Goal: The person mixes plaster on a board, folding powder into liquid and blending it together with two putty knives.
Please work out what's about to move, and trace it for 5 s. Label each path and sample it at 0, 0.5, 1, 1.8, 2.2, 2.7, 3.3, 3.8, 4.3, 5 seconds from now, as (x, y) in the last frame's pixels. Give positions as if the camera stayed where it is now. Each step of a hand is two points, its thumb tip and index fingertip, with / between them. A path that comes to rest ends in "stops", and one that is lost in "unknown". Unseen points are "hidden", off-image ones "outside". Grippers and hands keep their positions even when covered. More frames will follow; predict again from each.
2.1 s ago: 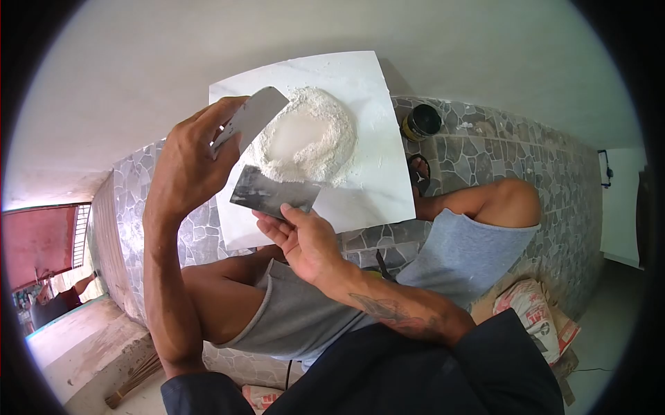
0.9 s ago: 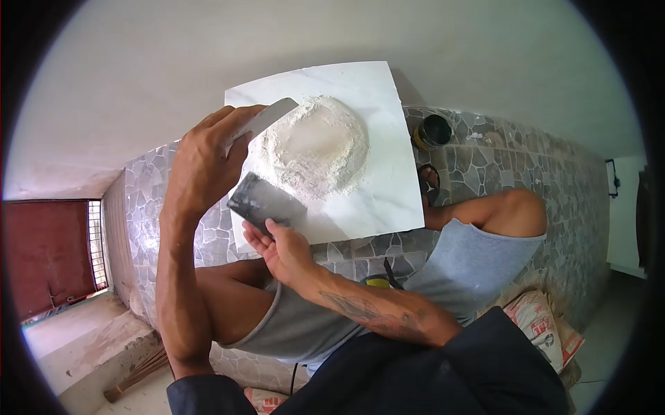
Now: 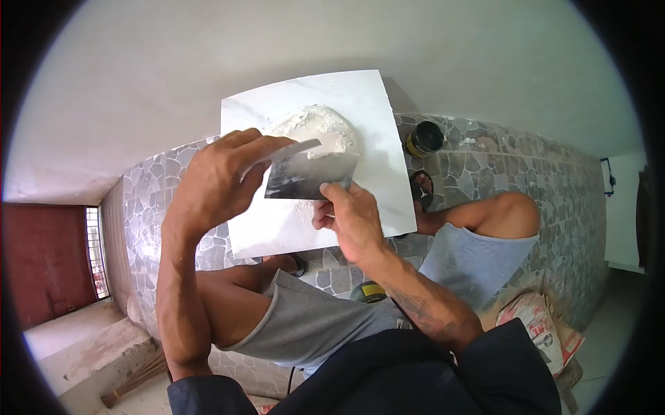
light gray putty knife: (283, 154) (283, 138) (272, 146) (308, 128) (285, 127) (313, 138) (261, 122) (237, 118) (204, 114) (191, 124)
dark steel putty knife: (311, 176) (387, 165) (374, 179) (347, 149) (372, 198) (358, 174) (398, 134) (353, 118) (322, 82) (285, 114)
mound of white plaster powder: (317, 137) (317, 137) (313, 157) (301, 185) (301, 185) (320, 168) (312, 154) (312, 154) (312, 154) (303, 158)
left hand: (264, 165)/(287, 141) (269, 152)/(275, 124) (262, 152)/(262, 126) (302, 140)/(296, 117) (278, 134)/(273, 110) (305, 150)/(306, 125) (255, 122)/(248, 105) (230, 116)/(224, 99) (196, 113)/(191, 104) (183, 123)/(177, 112)
right hand: (321, 186)/(317, 190) (414, 159)/(405, 154) (387, 163)/(384, 163) (356, 128)/(358, 133) (384, 188)/(381, 186) (370, 156)/(366, 153) (402, 121)/(407, 118) (346, 110)/(353, 104) (320, 68)/(311, 69) (296, 102)/(284, 102)

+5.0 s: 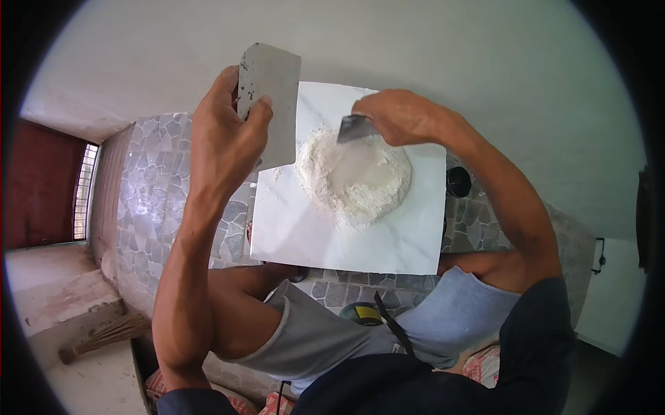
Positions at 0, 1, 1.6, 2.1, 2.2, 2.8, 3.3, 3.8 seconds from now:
light gray putty knife: (269, 104) (192, 87) (170, 95) (180, 107) (182, 108) (200, 101) (264, 123) (289, 125)
dark steel putty knife: (359, 128) (282, 155) (285, 173) (289, 193) (290, 204) (338, 159) (425, 217) (402, 226)
mound of white plaster powder: (353, 174) (353, 177) (355, 178) (349, 176) (349, 176) (346, 191) (351, 197) (361, 189)
left hand: (263, 99)/(253, 82) (184, 92)/(174, 75) (147, 90)/(143, 87) (161, 97)/(153, 86) (162, 96)/(155, 86) (186, 101)/(179, 82) (254, 120)/(244, 95) (282, 124)/(270, 93)
right hand: (376, 120)/(361, 114) (268, 139)/(258, 151) (291, 149)/(278, 157) (277, 200)/(276, 202) (277, 198)/(276, 201) (356, 136)/(343, 141) (449, 212)/(443, 211) (423, 225)/(417, 222)

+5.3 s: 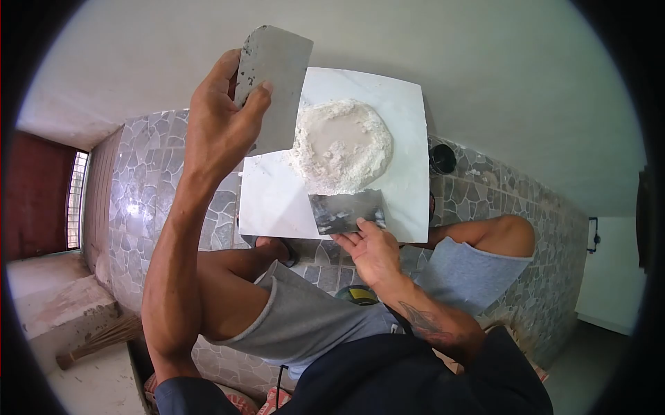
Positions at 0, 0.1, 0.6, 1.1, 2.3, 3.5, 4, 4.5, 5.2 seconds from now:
light gray putty knife: (273, 88) (272, 88) (301, 106) (357, 124) (295, 96) (299, 101) (300, 102) (323, 111) (306, 108)
dark steel putty knife: (347, 212) (345, 209) (351, 187) (364, 151) (396, 127) (391, 186) (379, 181) (342, 143) (415, 168)
mound of white plaster powder: (341, 146) (340, 146) (342, 141) (344, 142) (344, 142) (342, 144) (342, 145) (354, 149) (354, 149)
left hand: (267, 86)/(257, 63) (264, 86)/(255, 64) (288, 114)/(288, 87) (329, 140)/(345, 118) (288, 95)/(284, 77) (291, 101)/(286, 79) (292, 101)/(287, 79) (316, 118)/(312, 97) (302, 107)/(301, 86)
right hand: (361, 221)/(353, 215) (354, 217)/(347, 210) (359, 194)/(349, 184) (367, 153)/(351, 148) (396, 115)/(401, 112) (405, 179)/(402, 183) (393, 174)/(389, 171) (355, 128)/(354, 132) (427, 159)/(422, 161)

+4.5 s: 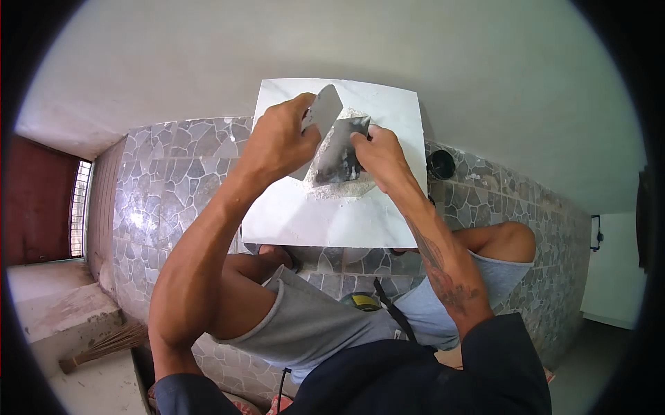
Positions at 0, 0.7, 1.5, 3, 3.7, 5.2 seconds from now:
light gray putty knife: (321, 121) (305, 119) (307, 120) (293, 117) (351, 120) (303, 112)
dark steel putty knife: (341, 151) (413, 174) (399, 178) (373, 161) (372, 143) (332, 215)
mound of white plaster powder: (339, 166) (339, 166) (339, 166) (328, 157) (336, 188) (340, 157)
left hand: (314, 128)/(311, 108) (301, 118)/(300, 98) (299, 119)/(298, 102) (285, 114)/(281, 95) (340, 142)/(340, 118) (296, 116)/(292, 89)
right hand: (353, 137)/(352, 140) (425, 165)/(420, 167) (409, 167)/(415, 170) (385, 155)/(396, 156) (381, 127)/(383, 137) (346, 221)/(336, 220)

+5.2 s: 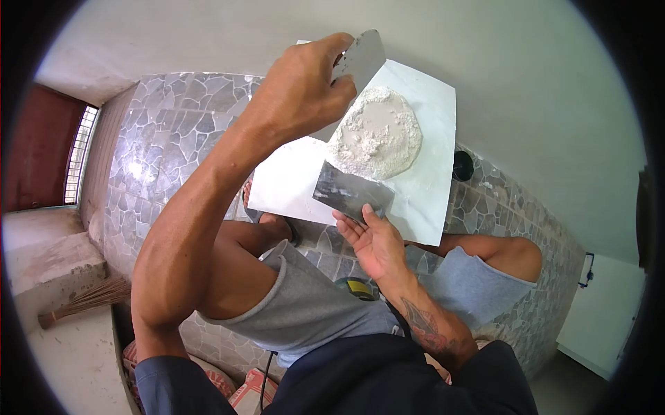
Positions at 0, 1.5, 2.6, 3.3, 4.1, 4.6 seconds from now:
light gray putty knife: (353, 76) (374, 87) (385, 125) (381, 85) (354, 74) (385, 110)
dark steel putty knife: (353, 195) (366, 210) (381, 162) (339, 209) (309, 166) (374, 159)
mound of white plaster powder: (374, 135) (386, 132) (395, 123) (384, 133) (366, 131) (393, 130)
left hand: (346, 78)/(346, 49) (354, 92)/(371, 74) (361, 126)/(385, 111) (358, 89)/(378, 73) (335, 83)/(349, 59) (356, 111)/(385, 97)
right hand: (368, 204)/(355, 201) (387, 218)/(377, 213) (398, 168)/(387, 160) (349, 224)/(343, 218) (311, 181)/(301, 176) (378, 174)/(370, 167)

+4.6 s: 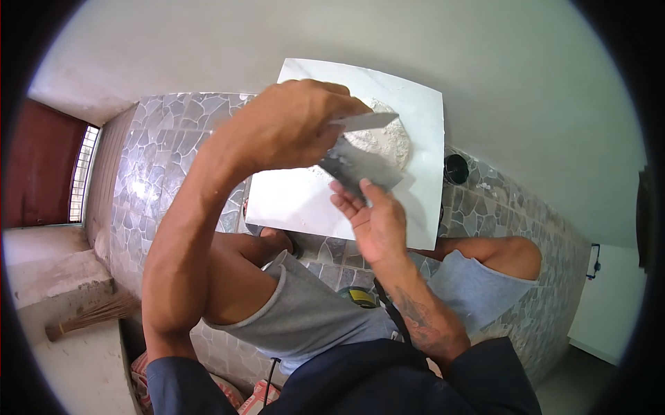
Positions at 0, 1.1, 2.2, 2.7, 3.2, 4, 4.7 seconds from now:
light gray putty knife: (362, 122) (318, 68) (188, 79) (189, 82) (192, 87) (198, 89) (259, 64)
dark steel putty knife: (361, 169) (437, 135) hidden hidden (278, 174) (300, 182) (356, 109)
mound of white plaster powder: (378, 140) (352, 143) (352, 143) (352, 143) (353, 152) (353, 166) (347, 148)
left hand: (334, 126)/(361, 110) (315, 60)/(314, 40) (148, 63)/(168, 32) (149, 65)/(168, 34) (149, 65)/(169, 37) (152, 65)/(171, 30) (241, 55)/(247, 38)
right hand: (365, 183)/(358, 177) (449, 121)/(438, 114) (272, 98)/(263, 106) (251, 110)/(235, 121) (263, 155)/(258, 166) (286, 177)/(290, 177) (373, 91)/(367, 87)

